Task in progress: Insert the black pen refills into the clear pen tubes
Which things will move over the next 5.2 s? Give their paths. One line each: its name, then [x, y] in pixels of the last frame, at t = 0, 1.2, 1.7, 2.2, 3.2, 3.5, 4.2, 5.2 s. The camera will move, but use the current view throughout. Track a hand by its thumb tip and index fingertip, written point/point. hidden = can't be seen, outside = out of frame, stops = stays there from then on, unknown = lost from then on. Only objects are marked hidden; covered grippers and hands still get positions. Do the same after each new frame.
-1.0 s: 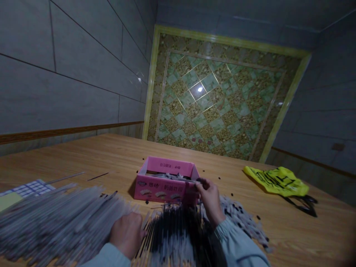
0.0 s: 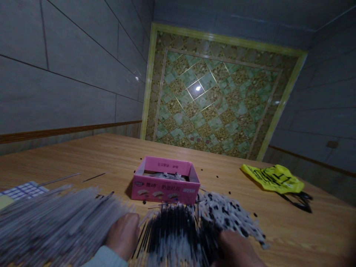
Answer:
clear pen tube: hidden [149, 215] [150, 212] [169, 237] [160, 223] [162, 225] [162, 226] [164, 228]
left hand: [135, 226]/[136, 228] [150, 212]/[150, 209] [154, 208]/[153, 206] [170, 226]/[169, 231] [158, 222]/[159, 219] [160, 222]/[159, 218] [161, 222]/[161, 220] [167, 223]/[163, 224]

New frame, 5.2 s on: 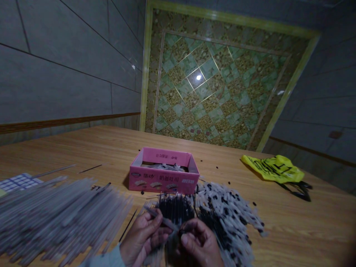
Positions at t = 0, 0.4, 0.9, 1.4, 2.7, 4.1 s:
right hand: [185, 238]/[185, 233] [183, 236]/[185, 233] [183, 235]/[184, 233] [185, 231]/[187, 231] [183, 236]/[183, 238] [181, 238]/[182, 242]

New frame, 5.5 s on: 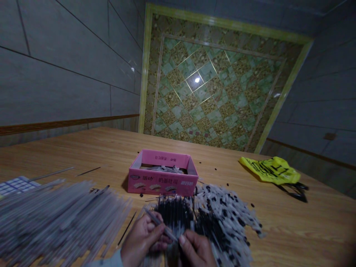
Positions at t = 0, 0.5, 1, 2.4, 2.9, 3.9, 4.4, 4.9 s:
clear pen tube: [161, 225] [159, 222] [168, 223] [170, 240] [170, 235] [185, 170] hidden hidden
clear pen tube: hidden hidden hidden hidden hidden [143, 195] [148, 199] [158, 202]
clear and black pen cap: hidden hidden [190, 219] [190, 237] [189, 231] hidden hidden hidden
left hand: [168, 222]/[161, 222] [162, 217]/[168, 217] [166, 225]/[171, 220] [170, 238]/[172, 248] [169, 235]/[171, 239] [142, 201]/[141, 210] [149, 202]/[151, 200] [159, 210]/[161, 204]
right hand: [181, 235]/[186, 257] [213, 214]/[204, 208] [194, 218]/[191, 216] [189, 236]/[186, 238] [189, 230]/[187, 228] [202, 174]/[201, 171] [178, 190]/[175, 186] outside

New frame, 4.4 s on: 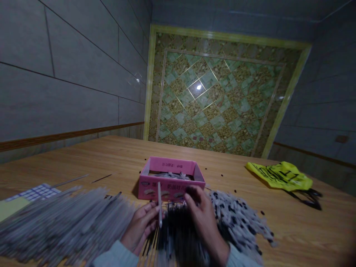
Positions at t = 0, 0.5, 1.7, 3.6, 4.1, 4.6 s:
clear pen tube: [160, 204] [169, 207] [160, 211] hidden hidden [180, 198]
left hand: [161, 207]/[162, 206] [171, 214]/[172, 209] [158, 227]/[160, 216] unknown
right hand: [187, 195]/[185, 192] outside outside unknown

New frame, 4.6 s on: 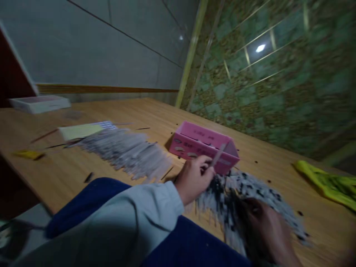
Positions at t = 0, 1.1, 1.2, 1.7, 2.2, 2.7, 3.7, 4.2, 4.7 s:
clear pen tube: [215, 160] [203, 175] [203, 175] [202, 174] [202, 174] [206, 186] [201, 176] [196, 172] [198, 169]
left hand: [215, 171]/[219, 167] [206, 183]/[204, 180] [205, 183]/[204, 179] [204, 183]/[203, 179] [204, 184]/[204, 181] [203, 186]/[208, 187] [204, 180]/[203, 180] [201, 175]/[199, 173] [197, 174]/[199, 171]
right hand: [249, 206]/[248, 208] [227, 200]/[225, 189] [237, 198]/[233, 193] [247, 194]/[246, 195] [247, 197]/[245, 197] [227, 205]/[223, 198] [239, 210]/[242, 210] [236, 201]/[236, 210] unknown

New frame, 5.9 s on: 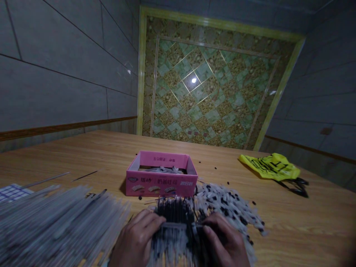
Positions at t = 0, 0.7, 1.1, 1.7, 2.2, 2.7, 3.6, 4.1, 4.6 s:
clear pen tube: [169, 225] [159, 221] [160, 221] [171, 235] [172, 234] [171, 234] [170, 233] [171, 234] [172, 236]
small pen tip: hidden hidden hidden [196, 227] [194, 234] [193, 234] [195, 228] [194, 234] [194, 236]
left hand: [150, 233]/[168, 223] [162, 220]/[163, 218] [162, 221]/[164, 219] [160, 237]/[173, 236] [159, 237]/[172, 237] [157, 238]/[172, 237] [157, 238]/[171, 236] [159, 238]/[173, 236] [157, 241]/[173, 237]
right hand: [207, 228]/[204, 231] [197, 251]/[190, 243] [198, 246]/[194, 243] [201, 234]/[198, 231] [200, 238]/[196, 236] [200, 237]/[195, 236] [199, 235]/[198, 231] [198, 238]/[195, 236] [199, 237]/[195, 240]

